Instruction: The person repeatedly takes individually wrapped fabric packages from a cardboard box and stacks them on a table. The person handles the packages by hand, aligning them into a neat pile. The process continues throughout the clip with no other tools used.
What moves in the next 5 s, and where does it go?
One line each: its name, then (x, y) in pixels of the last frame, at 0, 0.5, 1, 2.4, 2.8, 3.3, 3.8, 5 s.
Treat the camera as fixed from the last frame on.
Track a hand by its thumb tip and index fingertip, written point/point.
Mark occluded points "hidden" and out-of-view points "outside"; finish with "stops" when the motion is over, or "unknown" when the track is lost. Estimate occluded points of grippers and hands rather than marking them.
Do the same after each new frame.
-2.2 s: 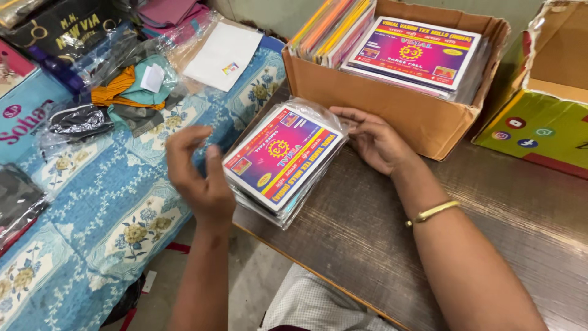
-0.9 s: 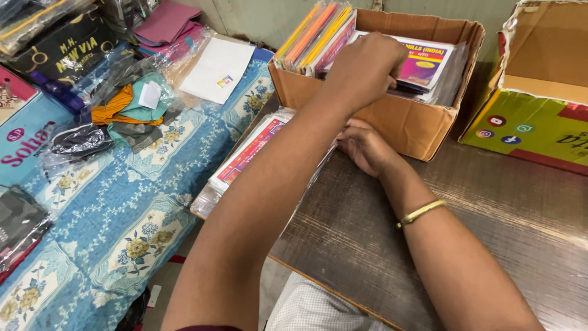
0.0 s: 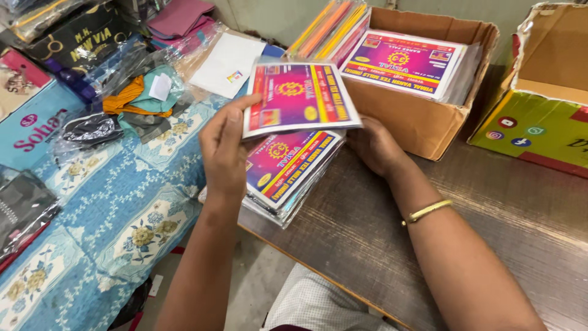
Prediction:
stack of wrapped fabric packages: (287, 167) (287, 167) (284, 162) (288, 166) (291, 163) (278, 193) (278, 193) (297, 188)
pink-label wrapped fabric package: (299, 96) (284, 101) (180, 146) (204, 132) (203, 129) (270, 85) (291, 135) (285, 158)
left hand: (248, 116)/(259, 99) (268, 145)/(249, 125) (213, 181)/(189, 178) (224, 152)/(212, 148) (224, 153)/(209, 148) (234, 117)/(207, 64) (255, 117)/(253, 94) (237, 131)/(242, 129)
right hand: (355, 117)/(335, 111) (354, 115)/(345, 116) (346, 107)/(323, 121) (373, 139)/(363, 141) (385, 135)/(372, 142) (377, 126)/(353, 111) (362, 125)/(354, 129) (357, 120)/(342, 117)

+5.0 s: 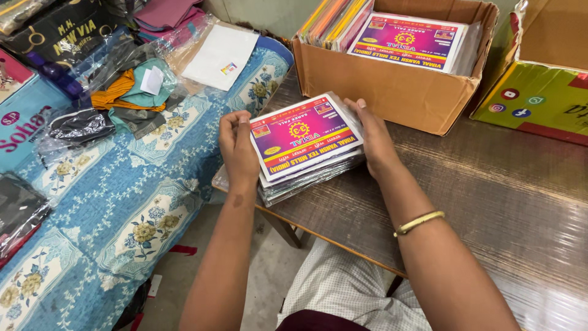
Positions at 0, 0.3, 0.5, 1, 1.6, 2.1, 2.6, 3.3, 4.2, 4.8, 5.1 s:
pink-label wrapped fabric package: (303, 135) (301, 134) (301, 133) (281, 130) (281, 130) (281, 130) (281, 130) (281, 130) hidden hidden hidden
pink-label wrapped fabric package: (407, 41) (407, 41) (407, 41) (407, 41) (419, 47) (434, 43) (443, 44) outside (311, 128) (298, 135) (299, 136)
left hand: (242, 118)/(247, 116) (235, 125)/(240, 123) (228, 125)/(232, 121) (385, 49)/(390, 32) (382, 58)/(398, 51) (404, 42)/(409, 34) (409, 37)/(409, 29) outside (323, 162)/(310, 150) (246, 154)/(238, 138) (245, 153)/(238, 136)
right hand: (362, 102)/(344, 102) (364, 100)/(345, 104) (365, 100)/(347, 103) (400, 103)/(385, 105) (400, 108)/(386, 109) (416, 101)/(404, 106) (418, 105)/(401, 110) (388, 113)/(379, 115) (369, 115)/(367, 105) (351, 118)/(344, 108) (356, 119)/(350, 110)

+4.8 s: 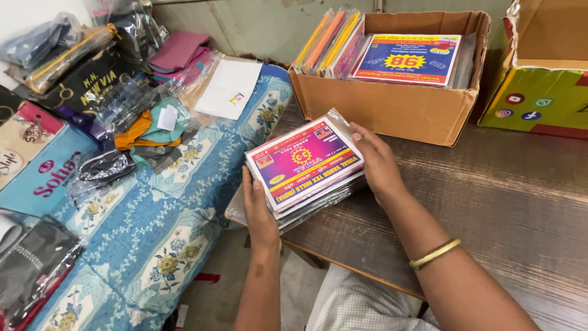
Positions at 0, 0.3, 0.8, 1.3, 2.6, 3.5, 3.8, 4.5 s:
pink-label wrapped fabric package: (305, 159) (306, 159) (306, 160) (303, 160) (301, 160) (274, 159) stops
blue-label 98 wrapped fabric package: (407, 60) (407, 60) (407, 60) (407, 60) (407, 60) (416, 63) (421, 59) (364, 98)
left hand: (256, 182)/(249, 166) (255, 182)/(248, 165) (248, 192)/(248, 173) (248, 194)/(247, 172) (294, 231)/(253, 191) (391, 77)/(406, 55) (386, 75)/(397, 67) (317, 108)/(323, 99)
right hand: (356, 137)/(349, 126) (362, 136)/(356, 128) (366, 133)/(349, 133) (370, 128)/(352, 131) (361, 132)/(345, 133) (412, 124)/(407, 125) (410, 125)/(404, 125) (409, 112)/(371, 116)

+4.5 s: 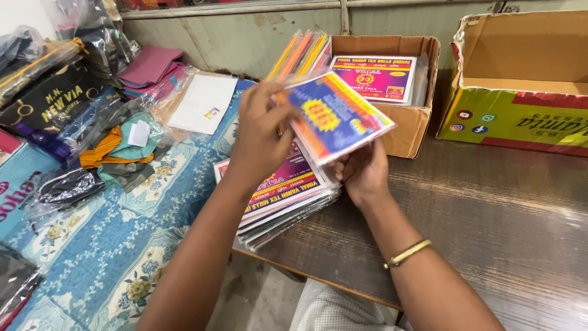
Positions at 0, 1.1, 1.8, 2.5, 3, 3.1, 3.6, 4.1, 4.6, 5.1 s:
stack of wrapped fabric packages: (285, 210) (285, 210) (285, 210) (286, 211) (297, 216) stops
blue-label 98 wrapped fabric package: (331, 115) (284, 141) (276, 170) (277, 171) (294, 180) (294, 180) (294, 180) (294, 180) (294, 180) hidden
pink-label wrapped fabric package: (372, 78) (372, 78) (372, 78) (372, 78) (372, 78) (372, 78) (379, 80) (388, 76) (333, 80) (274, 162)
left hand: (288, 124)/(293, 116) (252, 124)/(246, 112) (242, 158)/(239, 148) (230, 157)/(237, 153) (310, 115)/(309, 107) (342, 87)/(344, 82) (353, 96)/(375, 79) (363, 89)/(364, 76) (299, 105)/(308, 84) (295, 183)/(287, 175)
right hand: (375, 127)/(341, 130) (342, 138)/(334, 135) (327, 156)/(331, 149) (327, 149)/(317, 141) (366, 136)/(360, 134) (375, 134)/(372, 134) (382, 135)/(385, 130) (379, 136)/(381, 131) (368, 133)/(363, 127) (326, 151)/(324, 140)

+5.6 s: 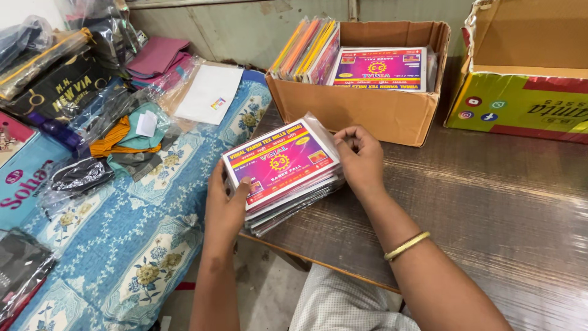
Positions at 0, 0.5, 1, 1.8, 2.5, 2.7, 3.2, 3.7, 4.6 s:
left hand: (246, 177)/(222, 157) (236, 181)/(223, 163) (269, 210)/(229, 180) (281, 211)/(231, 183) (270, 226)/(228, 184) (258, 232)/(221, 203) (421, 205)/(447, 186) (453, 194)/(510, 173) (347, 80)/(359, 63)
right hand: (339, 141)/(338, 139) (343, 134)/(342, 133) (343, 136)/(341, 134) (346, 138)/(353, 131) (355, 131)/(356, 130) (359, 130)/(360, 129) (343, 131)/(343, 122) (374, 113)/(374, 99) (399, 87)/(400, 67)

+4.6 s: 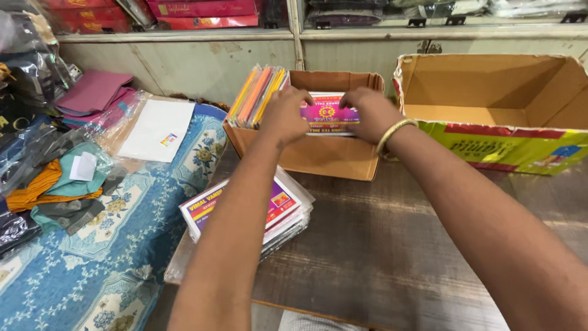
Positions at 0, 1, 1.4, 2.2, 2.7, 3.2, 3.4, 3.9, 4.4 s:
stack of wrapped fabric packages: (280, 234) (280, 234) (280, 234) (280, 234) (280, 234) (280, 234) (280, 234) (280, 234) (252, 245)
pink-label wrapped fabric package: (326, 112) (325, 108) (321, 102) (263, 141) (212, 175) (256, 179) (250, 183) (254, 191) (250, 201)
left hand: (301, 119)/(310, 104) (308, 112)/(309, 106) (295, 106)/(298, 93) unknown
right hand: (347, 124)/(346, 107) (342, 110)/(338, 105) (348, 100)/(348, 95) (361, 97)/(361, 60) (259, 152)/(253, 153) (290, 171)/(286, 166) (291, 168)/(290, 169) (307, 206)/(312, 205) (265, 229)/(260, 261)

